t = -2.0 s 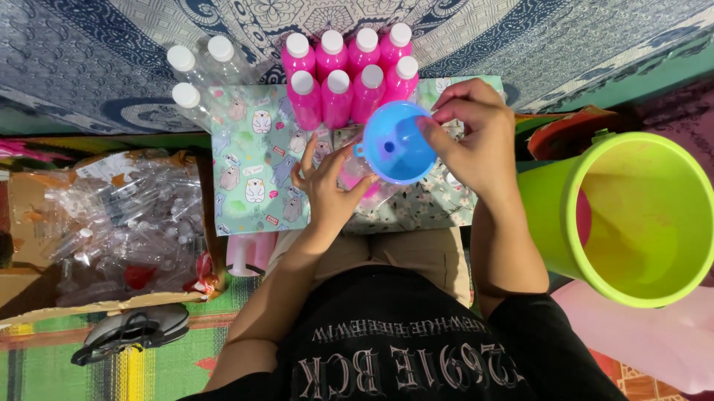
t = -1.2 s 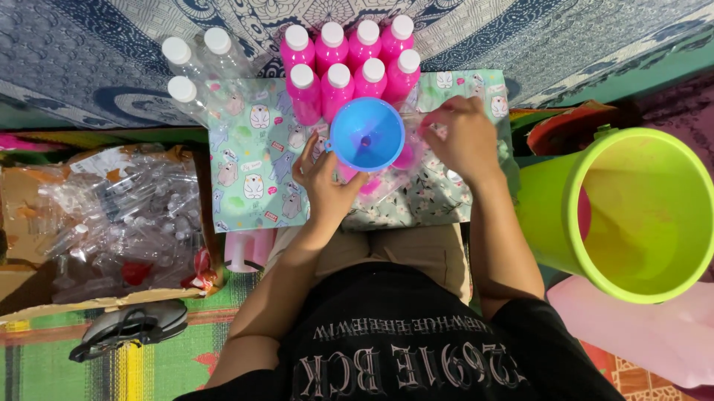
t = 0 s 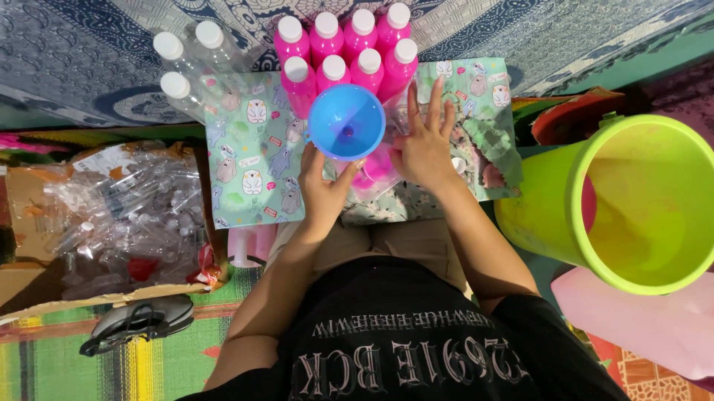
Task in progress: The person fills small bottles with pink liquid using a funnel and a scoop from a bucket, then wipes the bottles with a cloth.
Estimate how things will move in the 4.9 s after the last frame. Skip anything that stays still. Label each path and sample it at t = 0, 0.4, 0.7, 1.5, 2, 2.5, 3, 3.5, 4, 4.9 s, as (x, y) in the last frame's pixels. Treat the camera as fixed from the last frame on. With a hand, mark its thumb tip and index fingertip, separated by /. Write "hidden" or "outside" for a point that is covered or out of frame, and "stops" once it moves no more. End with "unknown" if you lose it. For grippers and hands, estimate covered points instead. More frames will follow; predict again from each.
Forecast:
blue plastic funnel: (347, 123) (350, 129) (347, 129) (341, 127) (334, 122) (333, 121) (360, 121) (386, 130) stops
small clear plastic bottle: (338, 166) (338, 172) (336, 175) (332, 176) (328, 173) (326, 172) (346, 167) (359, 164) (360, 159) (365, 163)
translucent pink measuring scoop: (380, 164) (404, 127) (395, 133) (402, 139) (393, 141) (374, 156) (435, 123) (436, 122) (440, 148) (684, 167)
left hand: (360, 163)/(336, 139) (362, 168)/(343, 146) (360, 169)/(344, 151) (361, 167)/(341, 151) (359, 162)/(336, 144) (361, 159)/(335, 139) (373, 151)/(350, 129) (385, 159)/(370, 135) (383, 157)/(378, 130) (389, 164)/(378, 127)
right hand: (392, 152)/(395, 142) (421, 123)/(429, 122) (403, 119)/(407, 129) (419, 126)/(429, 136) (410, 136)/(421, 146) (382, 146)/(384, 141) (449, 133)/(451, 131) (452, 134)/(446, 132) (456, 158)/(450, 161) (702, 185)/(705, 186)

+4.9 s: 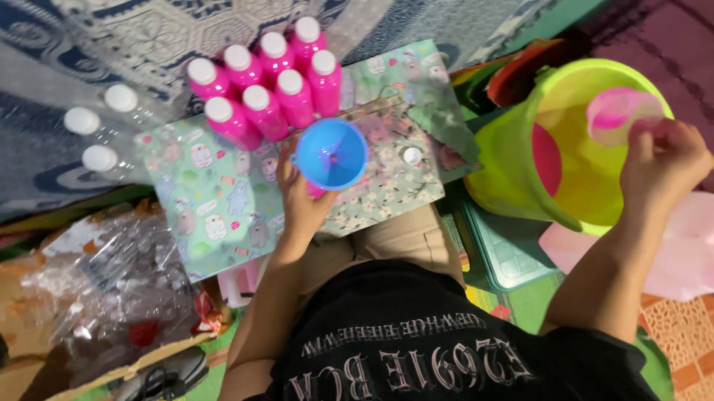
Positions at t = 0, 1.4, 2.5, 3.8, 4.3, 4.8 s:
blue plastic funnel: (331, 154) (305, 167) (303, 166) (314, 160) (314, 160) (321, 157)
translucent pink measuring scoop: (623, 116) (537, 147) (536, 157) (531, 141) hidden hidden
left hand: (340, 183)/(318, 152) (340, 177)/(303, 143) (291, 245)/(253, 219) (344, 175)/(313, 143) stops
right hand: (644, 129)/(648, 129) (540, 164)/(548, 174) (549, 158)/(560, 168) (537, 142)/(539, 152) (514, 145)/(517, 156) (517, 165)/(522, 167)

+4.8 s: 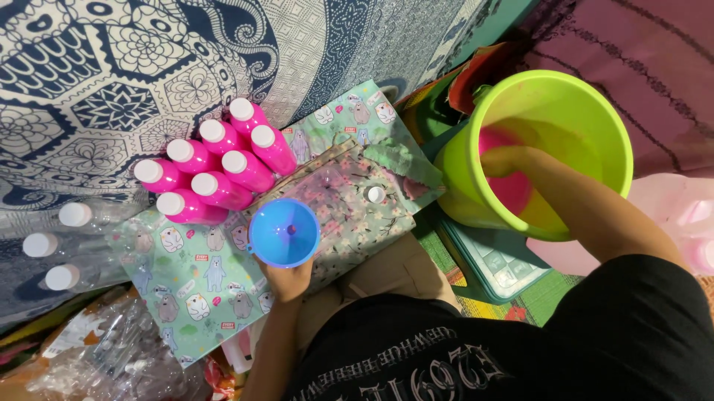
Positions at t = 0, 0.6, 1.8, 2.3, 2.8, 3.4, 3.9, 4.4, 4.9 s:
blue plastic funnel: (283, 233) (288, 230) (292, 232) (292, 229) (295, 230) (296, 225) (302, 220) (314, 214) (311, 219)
translucent pink measuring scoop: hidden (566, 98) (509, 154) (540, 114) (510, 137) (513, 141) (476, 110) (335, 183) (294, 208)
left hand: (310, 240)/(274, 227) (315, 241)/(273, 221) (318, 239)/(292, 227) (320, 242)/(288, 221) (320, 244)/(281, 222) (319, 240)/(285, 219) (322, 237)/(281, 219) (329, 234)/(295, 215) (321, 231)/(302, 233)
right hand: (481, 176)/(487, 175) (604, 92)/(612, 115) (527, 147)/(499, 130) (568, 116)/(558, 114) (534, 135)/(527, 136) (537, 139)/(533, 143) (511, 108)/(522, 117) (365, 181)/(389, 191) (319, 198)/(351, 208)

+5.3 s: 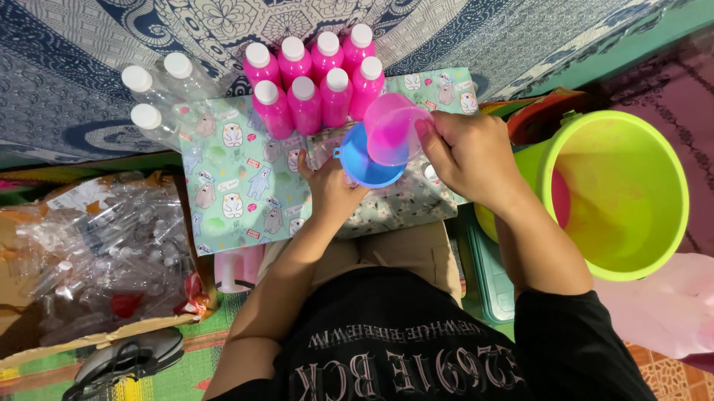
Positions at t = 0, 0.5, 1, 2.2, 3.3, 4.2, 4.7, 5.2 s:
blue plastic funnel: (370, 158) (381, 161) (380, 160) (380, 162) (382, 162) (384, 159) stops
translucent pink measuring scoop: (395, 129) (398, 135) (399, 133) (390, 135) (392, 119) (409, 130) (400, 99) (436, 118)
right hand: (424, 133)/(447, 154) (427, 137)/(445, 159) (429, 137)/(444, 154) (421, 144)/(431, 151) (423, 133)/(437, 143) (444, 142)/(455, 158) (436, 115)/(447, 128) (472, 135)/(480, 152)

